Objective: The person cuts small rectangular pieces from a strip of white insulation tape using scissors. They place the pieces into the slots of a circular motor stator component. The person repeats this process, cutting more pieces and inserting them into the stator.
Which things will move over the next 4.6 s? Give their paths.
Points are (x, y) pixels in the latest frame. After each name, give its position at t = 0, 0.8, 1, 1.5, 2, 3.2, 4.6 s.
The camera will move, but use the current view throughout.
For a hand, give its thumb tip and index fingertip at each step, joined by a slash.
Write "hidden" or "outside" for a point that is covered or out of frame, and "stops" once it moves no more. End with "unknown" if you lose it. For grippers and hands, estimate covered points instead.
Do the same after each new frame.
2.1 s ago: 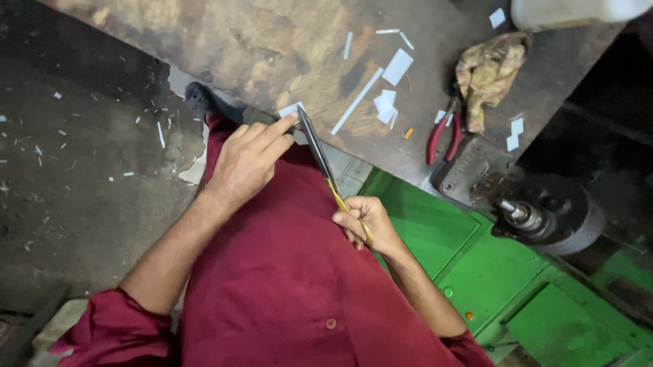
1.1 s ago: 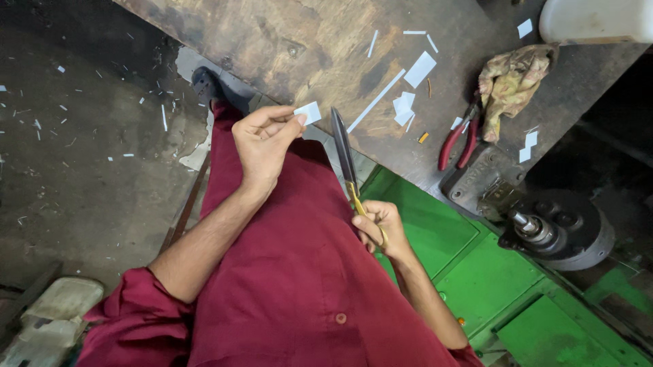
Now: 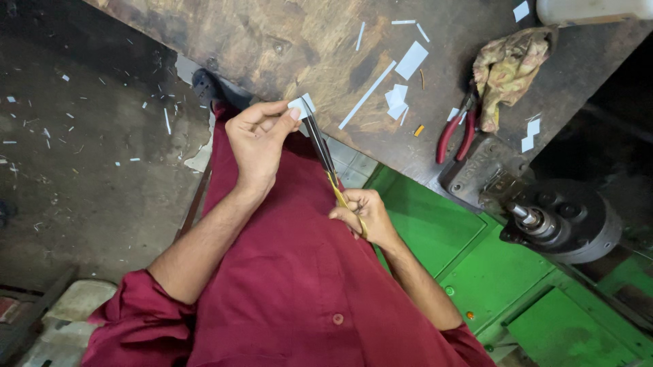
large scissors with brass handles: (332, 177) (388, 179) (384, 173) (327, 162) (322, 163) (325, 168) (389, 183)
small white insulation piece: (301, 106) (413, 114) stops
rectangular white insulation piece: (411, 60) (419, 53) (384, 31) (280, 95) (280, 97) (287, 96) (325, 93)
left hand: (295, 113)/(290, 102) (383, 91)/(404, 78) (339, 84)/(373, 59) (249, 133)/(264, 127) (268, 110)/(268, 95) (279, 103)/(273, 89) (321, 95)/(328, 86)
right hand: (331, 212)/(339, 217) (367, 211)/(370, 220) (366, 207)/(368, 218) (339, 190)/(352, 210) (335, 191)/(348, 208) (337, 201)/(337, 208) (361, 214)/(371, 227)

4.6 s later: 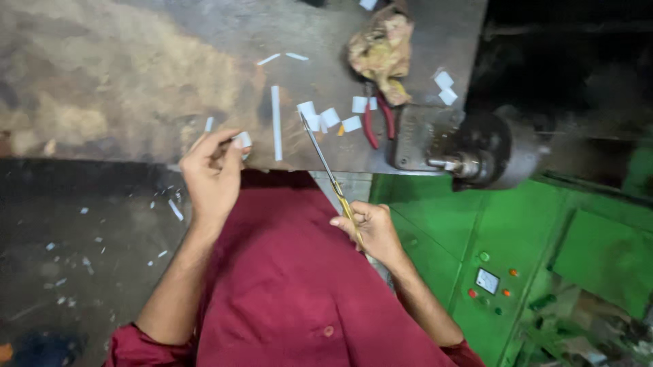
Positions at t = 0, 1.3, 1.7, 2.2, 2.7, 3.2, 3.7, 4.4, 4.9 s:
large scissors with brass handles: (336, 186) (237, 102) (237, 102) (225, 107) (254, 127) (254, 200) (264, 191) (225, 143) (238, 131)
rectangular white insulation piece: (243, 140) (216, 163) (219, 182) (205, 184) (173, 184) (160, 168) (164, 161) (265, 140) (313, 129)
left hand: (241, 143)/(244, 133) (215, 185)/(215, 178) (212, 183)/(212, 167) (203, 189)/(196, 175) (169, 189)/(160, 174) (157, 173)/(143, 161) (161, 166)/(148, 156) (309, 126)/(314, 114) (310, 130)/(316, 120)
right hand: (333, 221)/(348, 228) (230, 179)/(217, 171) (229, 173)/(216, 159) (262, 148)/(253, 122) (267, 160)/(287, 166) (277, 241)/(278, 229) (277, 229)/(279, 228) (282, 215)/(282, 199) (480, 115)/(478, 107)

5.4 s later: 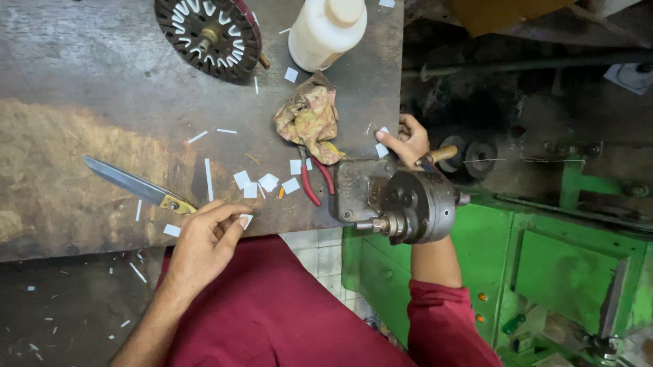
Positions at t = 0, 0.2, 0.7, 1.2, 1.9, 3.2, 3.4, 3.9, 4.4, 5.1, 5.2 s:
large scissors with brass handles: (171, 203) (171, 203) (171, 203) (171, 203) (171, 203) (188, 180) stops
rectangular white insulation piece: (246, 220) (247, 223) (228, 231) (160, 258) (76, 313) (10, 350) (74, 315) (223, 200) (184, 260) (115, 277) (111, 277)
small white insulation square: (383, 133) (360, 148) (293, 196) (201, 261) outside hidden hidden hidden hidden hidden hidden
small white insulation square: (382, 150) (382, 150) (308, 195) (218, 249) (119, 254) hidden hidden (256, 264) hidden hidden hidden
left hand: (243, 221)/(249, 211) (245, 224)/(250, 214) (225, 233)/(229, 222) (153, 261)/(152, 234) (72, 317)/(64, 301) (8, 353)/outside (69, 318)/(58, 302) (219, 203)/(222, 190) (169, 269)/(173, 256) (107, 284)/(104, 268) (104, 286)/(100, 271)
right hand: (383, 137)/(390, 121) (389, 139)/(393, 127) (410, 160)/(414, 155) (236, 245)/(236, 231) (145, 233)/(134, 230) (189, 239)/(186, 215) (198, 235)/(191, 216) (266, 255)/(267, 239) (197, 254)/(189, 220) (189, 242)/(183, 212) (190, 240)/(182, 213)

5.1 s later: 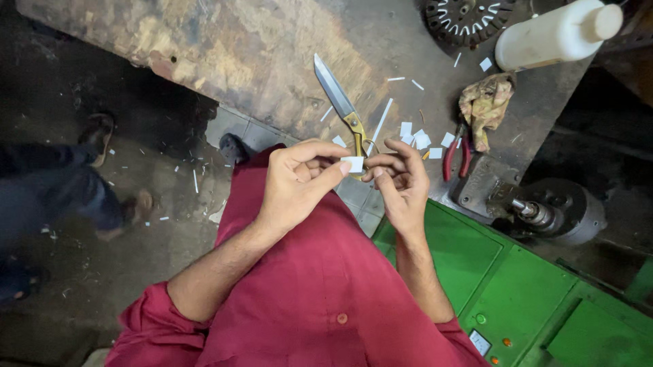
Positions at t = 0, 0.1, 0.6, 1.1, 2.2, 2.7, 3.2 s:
rectangular white insulation piece: (352, 164) (354, 163) (357, 164) (367, 167) (412, 161) (432, 172) (438, 196)
small white insulation square: hidden hidden hidden hidden (625, 64) (583, 127) (597, 245)
left hand: (343, 167)/(347, 153) (344, 166)/(347, 153) (347, 166)/(351, 150) (367, 168)/(371, 156) (411, 163)/(414, 152) (428, 176)/(434, 164) (430, 200)/(437, 186)
right hand: (378, 170)/(389, 144) (377, 170)/(384, 145) (373, 168)/(376, 149) (380, 176)/(391, 158) (590, 102)/(611, 74) (578, 129)/(604, 119) (602, 244)/(615, 236)

